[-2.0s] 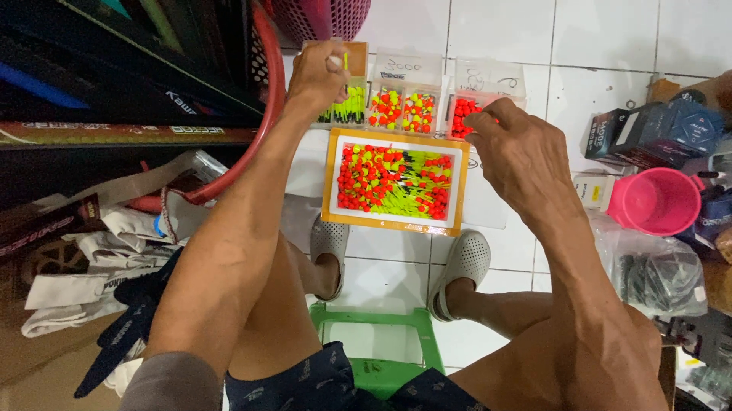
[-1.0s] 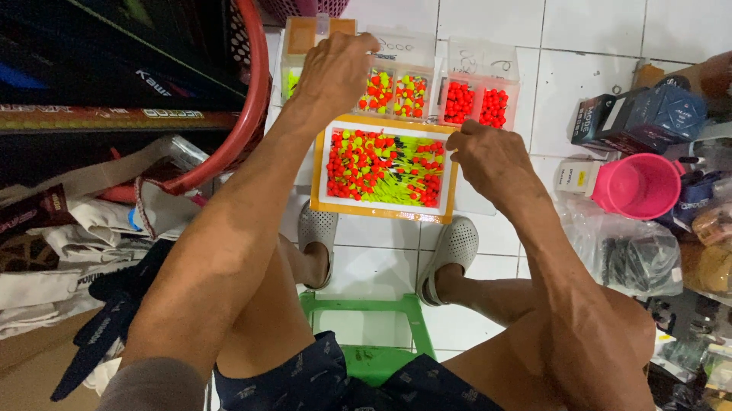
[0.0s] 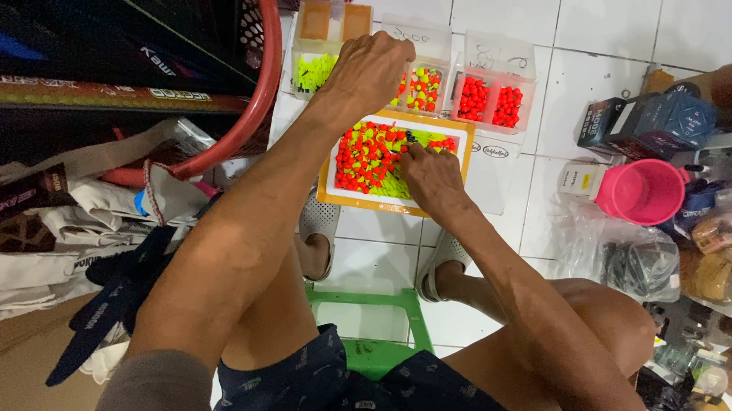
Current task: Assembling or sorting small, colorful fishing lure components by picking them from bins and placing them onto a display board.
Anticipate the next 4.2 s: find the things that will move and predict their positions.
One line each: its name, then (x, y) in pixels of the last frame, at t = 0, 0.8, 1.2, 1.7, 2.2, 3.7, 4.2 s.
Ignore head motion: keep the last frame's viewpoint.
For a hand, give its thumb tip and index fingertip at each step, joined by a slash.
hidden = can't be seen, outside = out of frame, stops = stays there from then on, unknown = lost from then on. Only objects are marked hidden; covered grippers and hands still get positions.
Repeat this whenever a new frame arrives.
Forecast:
slim yellow fishing float: hidden hidden hidden (442, 120) (330, 35) hidden hidden
left hand: (385, 62)/(407, 58) (401, 80)/(412, 78) (421, 121)/(432, 126) (422, 124)/(432, 124) (320, 44)/(335, 29) (374, 63)/(397, 54) (375, 67)/(396, 62)
right hand: (407, 167)/(411, 170) (432, 174)/(439, 178) (449, 158)/(446, 161) (454, 126)/(447, 113) (469, 112)/(468, 100) (446, 165)/(438, 150) (438, 158)/(430, 149)

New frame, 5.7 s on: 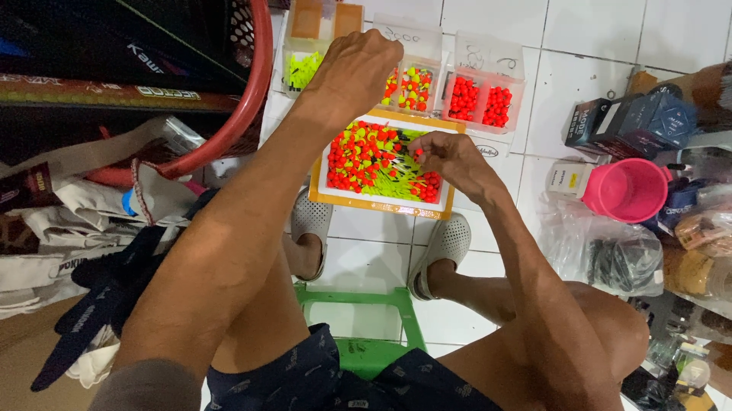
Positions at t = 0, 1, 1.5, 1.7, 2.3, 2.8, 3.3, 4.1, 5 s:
red-headed fishing float: (419, 152) (444, 119) (490, 97) (512, 89) (525, 95) hidden hidden hidden hidden
left hand: (370, 66)/(382, 72) (370, 65)/(384, 70) (365, 64)/(380, 71) (364, 66)/(379, 73) (387, 72)/(392, 78) (372, 71)/(390, 80) (368, 75)/(388, 86) (370, 77)/(381, 91) (371, 84)/(396, 87)
right hand: (422, 168)/(408, 150) (438, 131)/(434, 116) (488, 103)/(479, 93) (512, 97)/(503, 80) (531, 100)/(520, 90) (488, 121)/(463, 102) (466, 124)/(456, 95) (506, 124)/(491, 104) (430, 156)/(425, 148)

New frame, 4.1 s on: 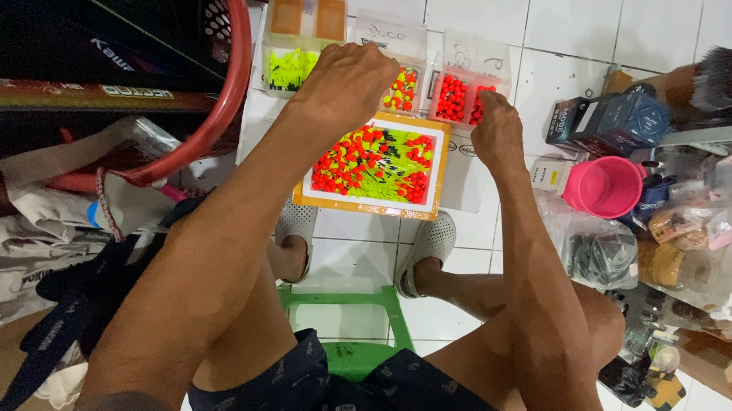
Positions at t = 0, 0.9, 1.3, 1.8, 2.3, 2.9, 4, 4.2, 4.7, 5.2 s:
red-headed fishing float: hidden hidden hidden (413, 144) (492, 98) (481, 90) hidden hidden hidden hidden
left hand: (357, 78)/(369, 93) (358, 85)/(385, 89) (357, 89)/(385, 94) (358, 88)/(385, 95) (414, 185)/(438, 192) (407, 279)/(429, 275) (436, 285)/(444, 280) (431, 281)/(439, 278) (424, 280)/(438, 271) (423, 283)/(439, 274)
right hand: (493, 126)/(478, 106) (418, 158)/(413, 150) (422, 164)/(415, 157) (426, 144)/(421, 143) (497, 90)/(492, 84) (480, 89)/(477, 86) (422, 145)/(413, 146) (425, 147)/(417, 149) (415, 148)/(410, 144) (415, 137)/(410, 132)

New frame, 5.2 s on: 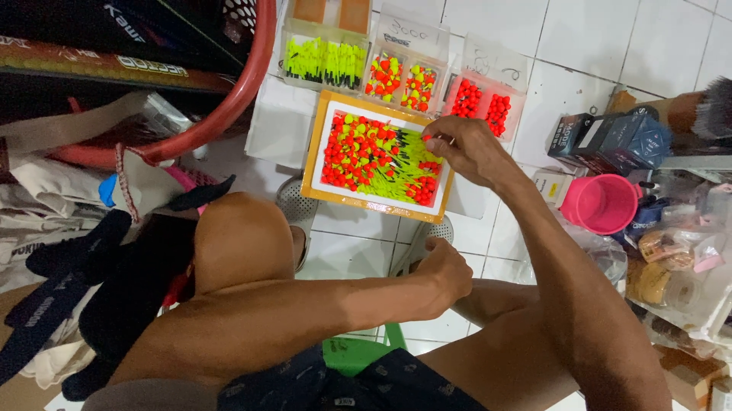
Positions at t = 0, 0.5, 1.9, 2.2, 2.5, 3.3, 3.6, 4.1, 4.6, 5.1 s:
red-headed fishing float: (428, 138) (508, 104) hidden hidden hidden hidden hidden hidden hidden hidden
left hand: (427, 286)/(442, 278) (425, 287)/(438, 282) (427, 287)/(440, 283) (430, 285)/(444, 279) (429, 283)/(443, 276) (432, 285)/(445, 278) (426, 261)/(444, 251) (408, 178)/(412, 159) (429, 141)/(427, 138) (442, 124)/(446, 124)
right hand: (431, 140)/(427, 135) (516, 102)/(513, 110) (429, 147)/(425, 147) (434, 150)/(431, 150) (437, 153)/(427, 150) (421, 151)/(417, 147) (420, 150)/(417, 145) (427, 152)/(434, 156) (432, 146)/(432, 143) (455, 110)/(458, 94)

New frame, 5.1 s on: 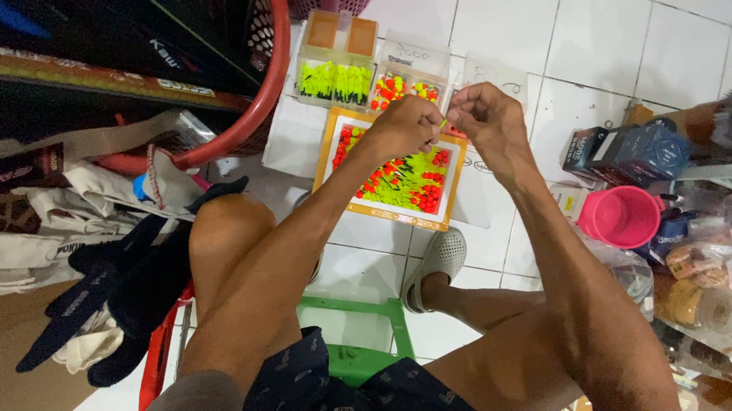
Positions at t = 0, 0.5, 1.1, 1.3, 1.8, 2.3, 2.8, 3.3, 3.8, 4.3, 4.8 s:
slim yellow fishing float: (443, 123) (415, 81) hidden hidden hidden hidden hidden hidden hidden hidden hidden
slim yellow fishing float: hidden hidden hidden hidden hidden hidden hidden hidden (403, 143) (418, 103) (328, 55)
left hand: (436, 129)/(441, 130) (398, 87)/(411, 96) (309, 62)/(317, 70) (310, 64)/(319, 72) (309, 70)/(314, 60) (318, 73)/(318, 72) (320, 73)/(326, 70) (356, 93)/(366, 83) (394, 148)/(400, 147) (416, 110)/(422, 122) (317, 82)/(327, 62)
right hand: (446, 115)/(448, 101) (468, 100)/(462, 95) (461, 118)/(454, 114) (457, 122)/(450, 119) (449, 129)/(444, 126) (441, 137)/(435, 142) (408, 168)/(413, 172) (404, 169)/(408, 168) (413, 149)/(408, 149) (463, 102)/(457, 97) (464, 110)/(457, 105)

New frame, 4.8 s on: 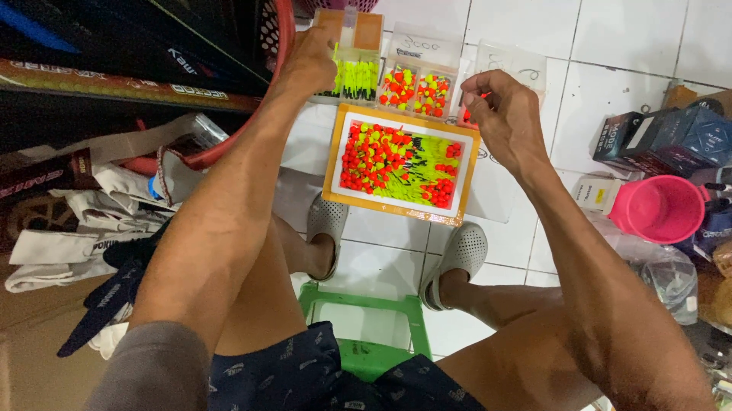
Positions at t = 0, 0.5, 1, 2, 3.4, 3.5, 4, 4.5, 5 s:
round yellow-headed fishing float: hidden hidden hidden hidden hidden hidden (406, 114) (451, 79) (431, 91)
left hand: (325, 78)/(334, 58) (322, 71)/(337, 56) (334, 63)/(348, 57) (363, 84)/(383, 64) (364, 86)/(382, 69) (362, 85)/(379, 74) (357, 85)/(376, 74) (354, 88)/(374, 80) (354, 92)/(372, 82)
right hand: (470, 96)/(463, 92) (465, 106)/(456, 99) (451, 141)/(449, 143) (417, 127)/(399, 110) (382, 158)/(394, 143) (383, 155)/(390, 145) (403, 123)/(396, 121) (448, 86)/(444, 83) (431, 92)/(428, 86)

